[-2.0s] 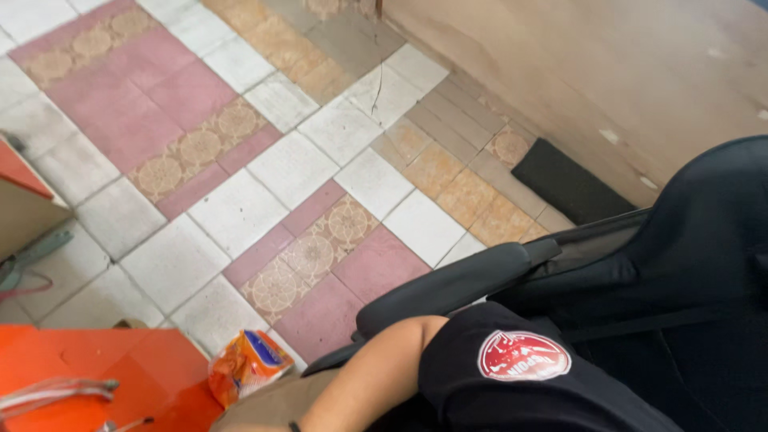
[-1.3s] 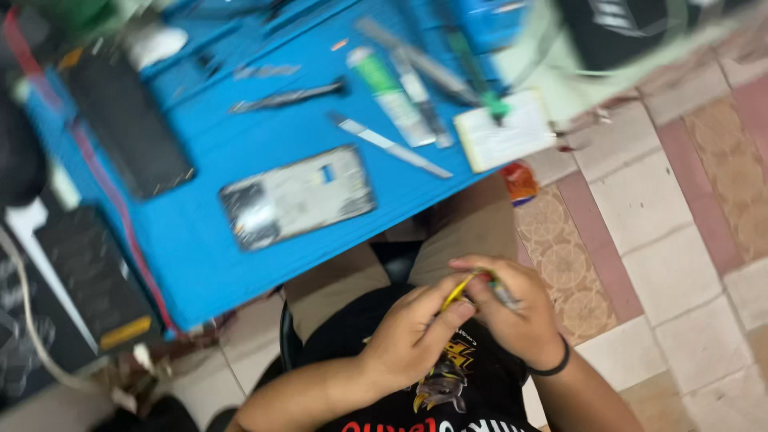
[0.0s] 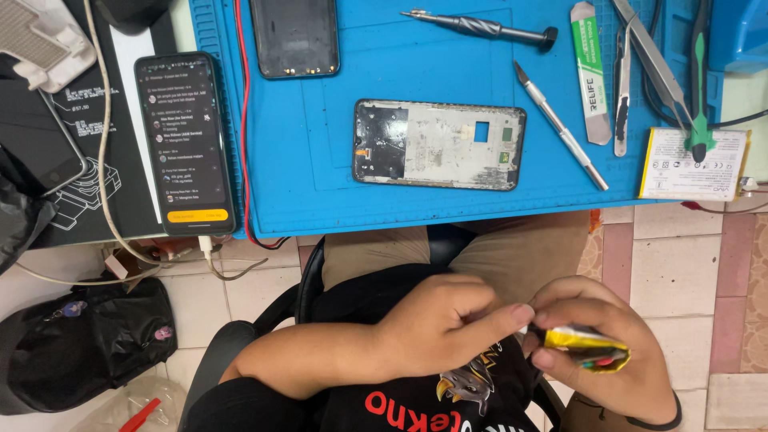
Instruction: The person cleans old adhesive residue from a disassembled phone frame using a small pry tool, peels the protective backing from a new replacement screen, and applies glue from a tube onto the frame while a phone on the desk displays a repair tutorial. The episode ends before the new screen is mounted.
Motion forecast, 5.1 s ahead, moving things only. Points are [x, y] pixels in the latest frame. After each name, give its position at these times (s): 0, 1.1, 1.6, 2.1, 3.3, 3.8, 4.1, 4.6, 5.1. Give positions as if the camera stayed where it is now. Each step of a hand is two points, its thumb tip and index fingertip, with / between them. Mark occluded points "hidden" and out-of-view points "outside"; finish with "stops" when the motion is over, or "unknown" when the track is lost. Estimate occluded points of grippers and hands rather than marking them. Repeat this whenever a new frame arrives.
yellow glue tube: [582, 346] [513, 345] [739, 338] [624, 270] [523, 142] [409, 167] stops
left hand: [521, 322]/[480, 333] [454, 337]/[433, 335] [275, 201]/[268, 185] [204, 3]/outside [378, 231]/[288, 124] [385, 215]/[267, 105] [386, 224]/[273, 103] [382, 231]/[251, 100] [383, 232]/[254, 98]
right hand: [539, 359]/[544, 324] [476, 362]/[485, 327] [714, 341]/[722, 318] [630, 298]/[611, 241] [499, 173]/[520, 129] [400, 193]/[406, 135] [393, 191]/[404, 145] [393, 190]/[408, 149] [393, 190]/[408, 149]

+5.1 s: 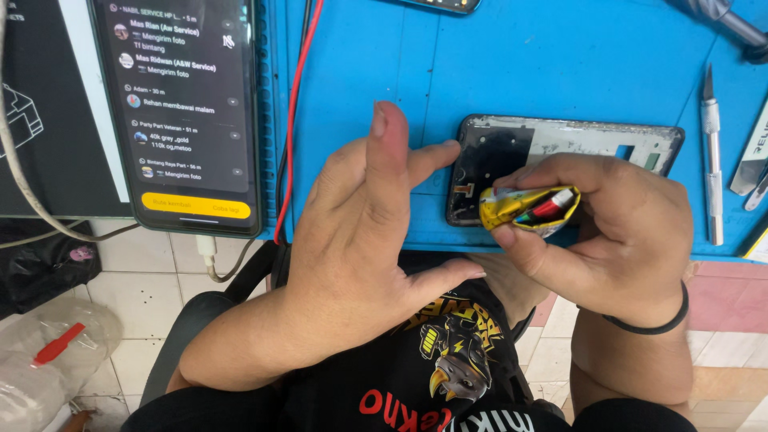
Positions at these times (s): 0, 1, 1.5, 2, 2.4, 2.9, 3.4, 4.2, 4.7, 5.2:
yellow glue tube: [528, 209] [525, 207] [524, 209] [524, 207] [523, 206] [523, 202] [524, 203] [530, 194] stops
left hand: [476, 275]/[381, 93] [476, 277]/[396, 104] [478, 276]/[398, 104] [477, 275]/[404, 101] [478, 276]/[408, 102] [479, 274]/[406, 100] [477, 275]/[405, 101] [476, 274]/[410, 102] stops
right hand: [497, 223]/[536, 178] [499, 222]/[536, 175] [496, 223]/[533, 177] [496, 221]/[534, 173] [497, 220]/[534, 172] [495, 221]/[532, 174] [495, 219]/[532, 173] [499, 213]/[538, 167] [500, 211]/[541, 165] [501, 207]/[543, 162]

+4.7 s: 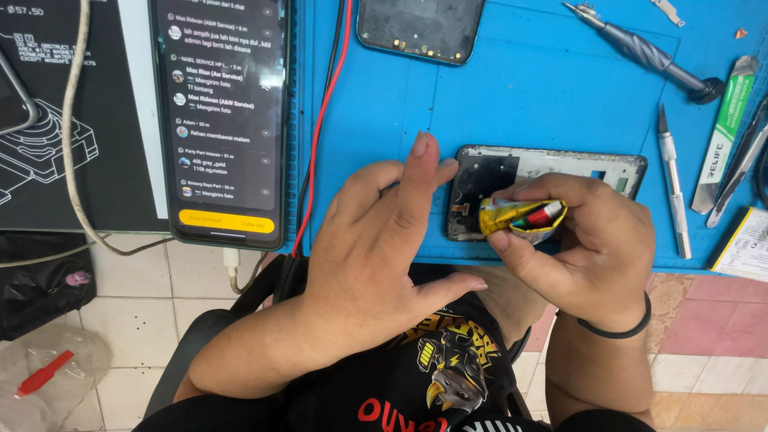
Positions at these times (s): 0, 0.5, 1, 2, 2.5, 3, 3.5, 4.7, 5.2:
yellow glue tube: [521, 216] [523, 213] [525, 208] [522, 217] [521, 215] [594, 174] [633, 136] [530, 179] [531, 180]
left hand: [476, 287]/[422, 137] [477, 292]/[425, 136] [480, 291]/[429, 140] [480, 289]/[428, 139] [480, 285]/[428, 137] [483, 281]/[408, 133] [485, 282]/[463, 221] [481, 287]/[476, 215] [482, 285]/[473, 208]
right hand: [497, 229]/[531, 189] [497, 226]/[532, 186] [497, 223]/[535, 183] [495, 230]/[531, 193] [495, 229]/[532, 192] [564, 193]/[600, 158] [587, 158]/[633, 122] [502, 194]/[537, 150] [502, 193]/[538, 149]

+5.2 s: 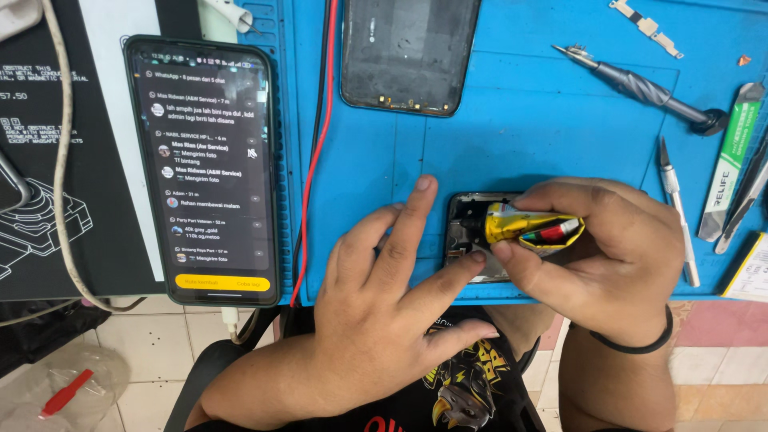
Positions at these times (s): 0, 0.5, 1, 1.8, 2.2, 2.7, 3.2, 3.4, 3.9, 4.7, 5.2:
yellow glue tube: [529, 228] [528, 229] [527, 229] [530, 220] [530, 219] [529, 217] [530, 218] [529, 221] [530, 216] [528, 223] [707, 242]
left hand: [484, 332]/[472, 258] [485, 333]/[471, 261] [483, 332]/[469, 260] [485, 335]/[470, 261] [487, 336]/[471, 261] [489, 336]/[472, 261] [487, 335]/[472, 262] [487, 336]/[473, 263] [488, 338]/[473, 262] [491, 338]/[473, 262] [493, 394]/[455, 292]
right hand: [501, 239]/[535, 198] [499, 239]/[535, 200] [501, 240]/[534, 200] [502, 236]/[538, 198] [500, 232]/[538, 194] [499, 232]/[538, 194] [501, 229]/[537, 193] [500, 232]/[537, 194] [500, 228]/[539, 194] [499, 233]/[540, 199] [643, 256]/[703, 255]

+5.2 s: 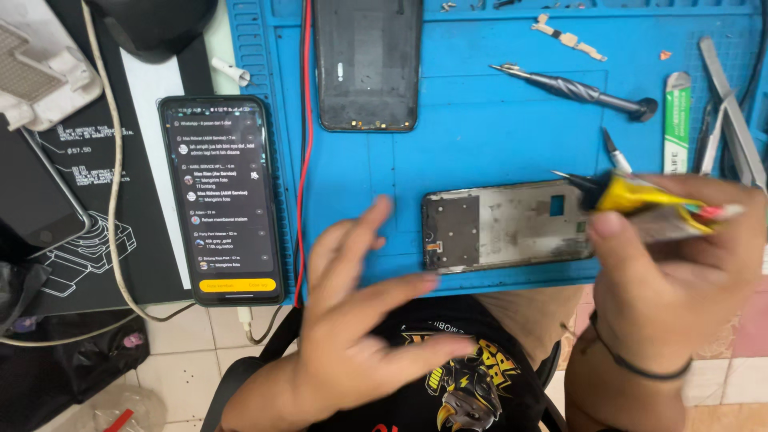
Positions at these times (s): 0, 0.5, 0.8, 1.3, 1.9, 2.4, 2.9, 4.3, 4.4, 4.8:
yellow glue tube: [648, 204] [643, 236] [545, 253] [493, 253] [491, 253] [490, 254] [493, 252] [504, 250] [503, 251] [512, 246]
silver and black phone frame: [509, 227] [523, 227] [523, 217] [519, 210] stops
left hand: [471, 359]/[427, 268] [511, 414]/[440, 281] [492, 327]/[466, 255] [483, 328]/[462, 262] [485, 334]/[463, 265] [486, 332]/[461, 263] [486, 332]/[457, 265] [482, 335]/[463, 263] stops
right hand: [595, 224]/[649, 217] [601, 247]/[655, 234] [516, 248]/[562, 234] [465, 249]/[499, 227] [467, 250]/[500, 230] [465, 251]/[500, 231] [467, 251]/[500, 229] [477, 245]/[512, 226] stops

